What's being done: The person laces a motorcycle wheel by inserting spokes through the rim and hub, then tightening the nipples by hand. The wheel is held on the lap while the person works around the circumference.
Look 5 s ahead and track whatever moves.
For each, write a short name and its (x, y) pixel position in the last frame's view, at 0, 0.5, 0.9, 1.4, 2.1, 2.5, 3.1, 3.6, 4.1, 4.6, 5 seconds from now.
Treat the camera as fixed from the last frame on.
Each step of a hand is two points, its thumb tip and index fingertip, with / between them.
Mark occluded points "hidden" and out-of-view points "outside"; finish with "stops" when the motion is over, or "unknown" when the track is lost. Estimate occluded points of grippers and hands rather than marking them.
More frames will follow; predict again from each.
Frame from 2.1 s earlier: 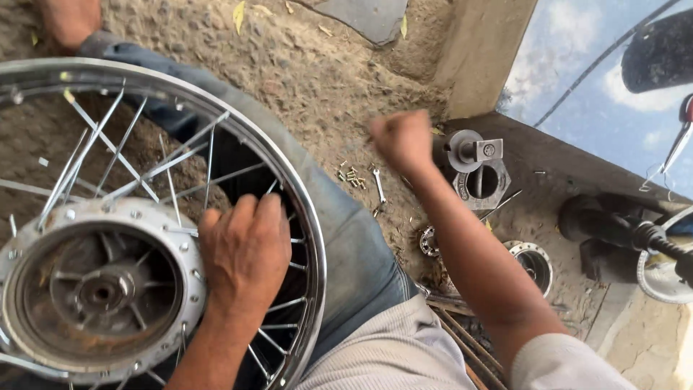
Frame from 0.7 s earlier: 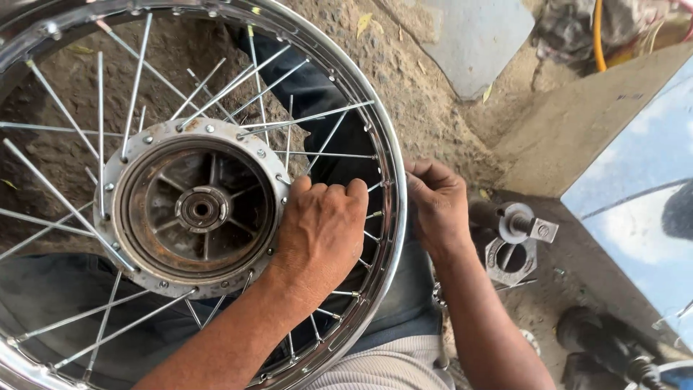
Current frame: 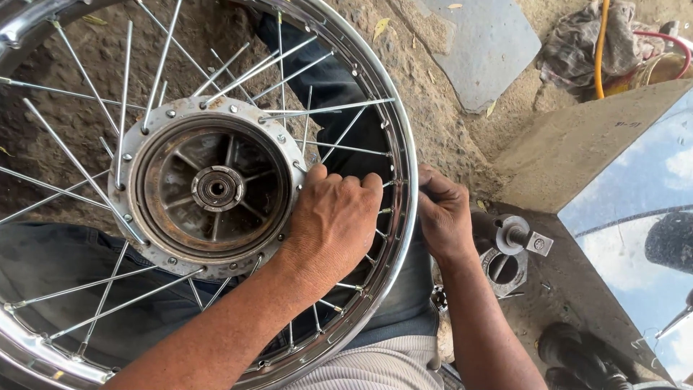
chrome spoked motorcycle wheel: (211, 186) (210, 188) (210, 189) (209, 188) (210, 189) (209, 188) (199, 186) (212, 174) (217, 164) (224, 167) (236, 180)
left hand: (365, 206)/(361, 204) (368, 205)/(362, 206) (370, 205)/(365, 198) (370, 205)/(366, 199) (371, 207)/(365, 198) (374, 205)/(364, 200) (366, 205)/(361, 203) (356, 196)/(348, 194) (364, 192)/(352, 185) (143, 37)/(130, 36) (15, 191)/outside
right hand: (406, 188)/(404, 185) (405, 183)/(401, 179) (407, 184)/(403, 177) (406, 186)/(403, 180) (407, 185)/(405, 175) (405, 182)/(403, 177) (403, 215)/(404, 203) (382, 230)/(385, 220) (394, 209)/(392, 209) (419, 130)/(415, 156) (396, 127)/(395, 142)

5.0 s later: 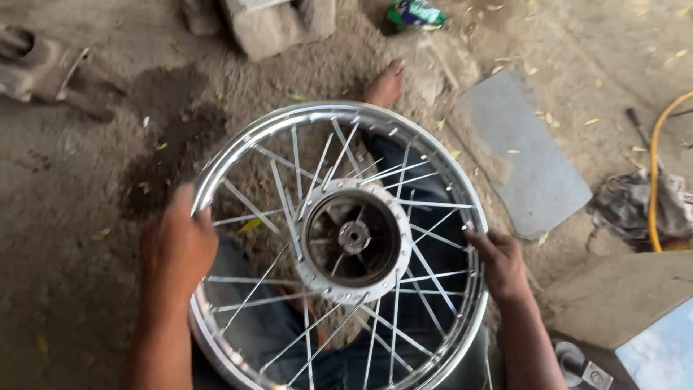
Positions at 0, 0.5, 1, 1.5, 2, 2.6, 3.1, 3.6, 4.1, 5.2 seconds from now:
chrome spoked motorcycle wheel: (344, 243) (330, 250) (325, 244) (330, 243) (337, 240) (324, 245) (317, 248) (316, 246) stops
left hand: (214, 212)/(196, 193) (235, 145)/(224, 141) (421, 264)/(418, 256) (426, 276)/(427, 273) (435, 296)/(425, 266) (443, 297)/(420, 286) (436, 291)/(416, 280) (429, 281)/(412, 276) (441, 288)/(417, 275) (441, 294)/(434, 281)
right hand: (472, 235)/(467, 247) (448, 318)/(446, 333) (456, 313)/(450, 317) (502, 290)/(502, 298) (454, 297)/(460, 295) (498, 297)/(496, 290) (478, 295)/(469, 297) (486, 301)/(480, 290) (465, 303)/(466, 296) (460, 304)/(463, 295)

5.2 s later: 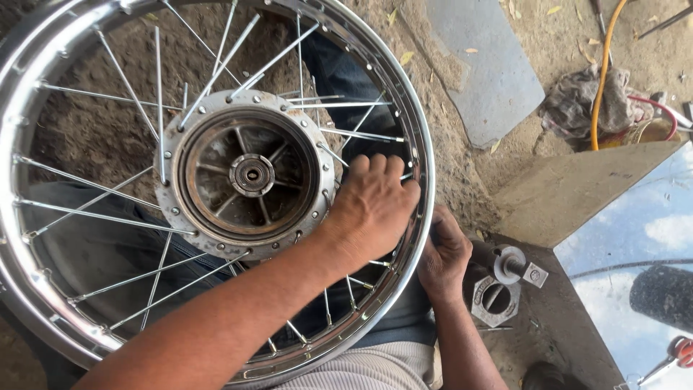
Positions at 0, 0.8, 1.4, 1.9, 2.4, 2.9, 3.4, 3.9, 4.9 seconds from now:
chrome spoked motorcycle wheel: (233, 177) (232, 180) (231, 175) (245, 170) (233, 174) stops
left hand: (391, 217)/(383, 204) (405, 214)/(389, 210) (409, 218)/(393, 207) (400, 219)/(386, 214) (385, 185)/(388, 168) (389, 182)/(383, 183) (376, 183)/(377, 183) (375, 184)/(376, 185) (383, 181)/(383, 181)
right hand: (411, 226)/(415, 215) (412, 225)/(417, 218) (412, 228)/(421, 223) (442, 220)/(443, 218) (409, 218)/(409, 224) (405, 217)/(406, 222) (403, 223)/(406, 228) (442, 175)/(440, 172) (420, 164)/(425, 151)

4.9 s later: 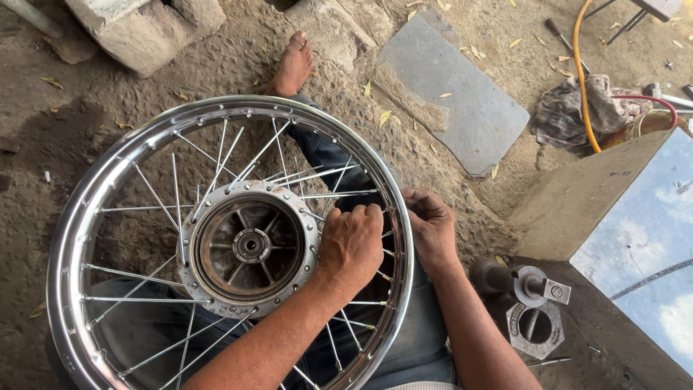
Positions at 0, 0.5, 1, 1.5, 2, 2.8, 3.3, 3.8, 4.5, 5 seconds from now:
left hand: (371, 228)/(370, 229) (370, 228)/(370, 230) (372, 228)/(370, 222) (369, 228)/(372, 229) (369, 229)/(370, 227) (373, 230)/(371, 219) (386, 213)/(385, 200) (288, 152)/(284, 142) (83, 209)/(82, 210) (80, 277)/(41, 267)
right hand: (399, 207)/(401, 195) (395, 210)/(397, 198) (395, 210)/(391, 206) (398, 211)/(396, 209) (397, 211)/(395, 210) (396, 209)/(393, 205) (397, 209)/(393, 205) (399, 206)/(394, 200) (398, 206)/(396, 206) (379, 195)/(393, 204)

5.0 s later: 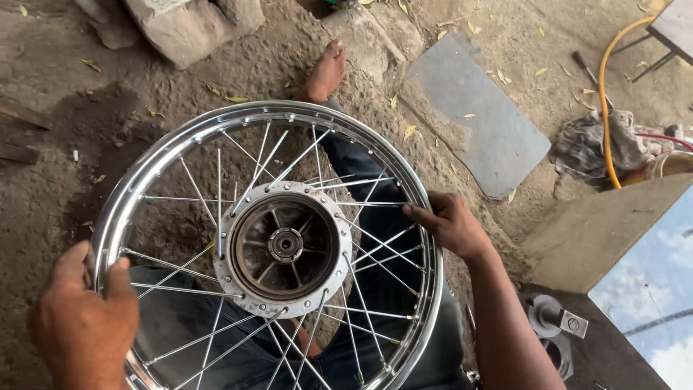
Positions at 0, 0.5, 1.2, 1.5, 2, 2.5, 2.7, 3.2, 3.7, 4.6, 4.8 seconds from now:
left hand: (119, 262)/(84, 248) (89, 206)/(76, 197) (335, 225)/(332, 224) (345, 218)/(347, 219) (357, 188)/(347, 184) (336, 180)/(341, 151) (367, 211)/(363, 217) (337, 163)/(324, 141) (348, 191)/(337, 189) (361, 271)/(363, 262) (367, 233)/(363, 228)
right hand: (408, 211)/(419, 222) (421, 275)/(426, 292) (412, 280)/(416, 300) (416, 281)/(417, 300) (415, 282)/(415, 300) (414, 284)/(413, 300) (413, 282)/(414, 301) stops

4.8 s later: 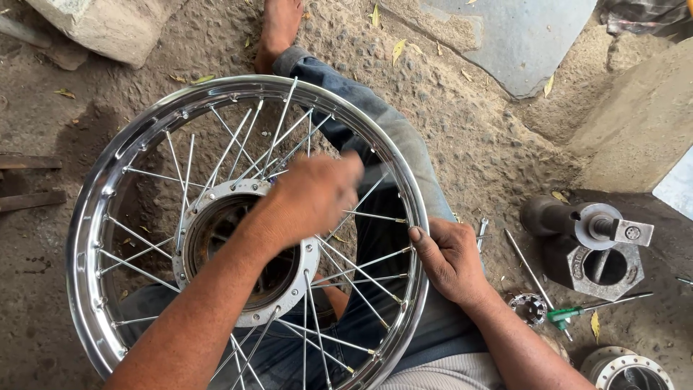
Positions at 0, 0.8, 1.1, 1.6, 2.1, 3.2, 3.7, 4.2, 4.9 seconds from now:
chrome spoked motorcycle wheel: (248, 245) (245, 247) (239, 245) (243, 243) (244, 246) (247, 242) (246, 181) (243, 182) (245, 194)
left hand: (345, 194)/(337, 191) (353, 199)/(349, 193) (352, 212)/(352, 188) (388, 208)/(367, 203) (379, 200)/(376, 202) (389, 186)/(397, 173) (395, 194)/(384, 182) stops
right hand: (411, 231)/(420, 252) (410, 234)/(417, 251) (485, 179)/(491, 186) (473, 209)/(474, 203) (475, 184)/(475, 178) (410, 193)/(411, 186) (404, 189)/(407, 184) stops

